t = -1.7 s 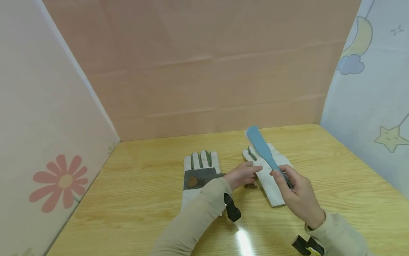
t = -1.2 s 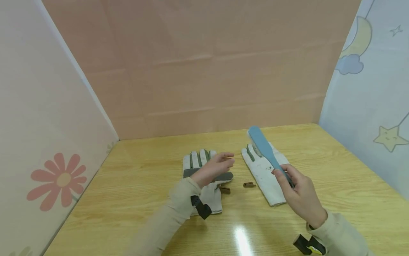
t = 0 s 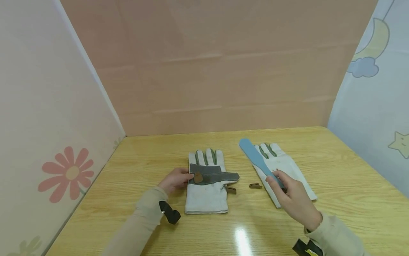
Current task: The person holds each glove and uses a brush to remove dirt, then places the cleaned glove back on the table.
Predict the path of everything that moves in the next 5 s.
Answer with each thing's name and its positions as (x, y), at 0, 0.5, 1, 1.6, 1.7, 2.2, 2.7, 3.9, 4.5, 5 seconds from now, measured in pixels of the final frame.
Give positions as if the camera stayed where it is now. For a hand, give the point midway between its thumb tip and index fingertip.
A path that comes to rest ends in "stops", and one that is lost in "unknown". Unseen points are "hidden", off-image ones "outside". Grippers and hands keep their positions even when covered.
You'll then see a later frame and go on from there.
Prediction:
blue long-handled brush: (261, 164) (258, 165) (248, 166) (245, 166) (242, 166) (236, 168) (239, 168) (240, 169) (238, 169) (234, 168)
white work glove with gray palm: (207, 181) (208, 178) (214, 170) (217, 171) (218, 171) (221, 175) (222, 173) (220, 172) (219, 172) (223, 174)
left hand: (196, 177) (198, 168) (205, 155) (210, 157) (212, 157) (216, 160) (215, 159) (213, 160) (212, 159) (217, 160)
right hand: (273, 183) (271, 184) (262, 186) (259, 186) (257, 186) (250, 187) (253, 186) (254, 188) (253, 187) (248, 185)

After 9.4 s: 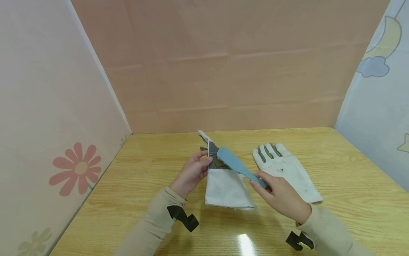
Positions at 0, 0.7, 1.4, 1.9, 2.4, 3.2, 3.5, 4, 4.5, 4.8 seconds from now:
right hand: (257, 188) (251, 182) (256, 184) (255, 189) (254, 183) (259, 183) (253, 185) (260, 184) (255, 186) (261, 186)

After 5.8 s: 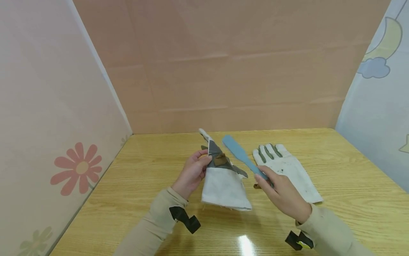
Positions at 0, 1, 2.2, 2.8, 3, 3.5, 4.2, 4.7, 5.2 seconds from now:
blue long-handled brush: (246, 159) (240, 164) (239, 169) (246, 163) (238, 166) (243, 168) (240, 170) (235, 165) (240, 170)
right hand: (258, 178) (253, 182) (252, 185) (260, 185) (253, 184) (257, 186) (256, 184) (249, 182) (256, 184)

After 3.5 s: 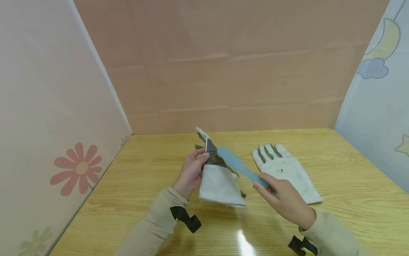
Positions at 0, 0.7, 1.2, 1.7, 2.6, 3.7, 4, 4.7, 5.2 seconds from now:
blue long-handled brush: (243, 168) (240, 169) (235, 165) (240, 170) (238, 168) (234, 165) (235, 168) (234, 165) (237, 167)
right hand: (257, 185) (256, 183) (249, 181) (256, 183) (252, 183) (247, 178) (249, 181) (247, 181) (251, 183)

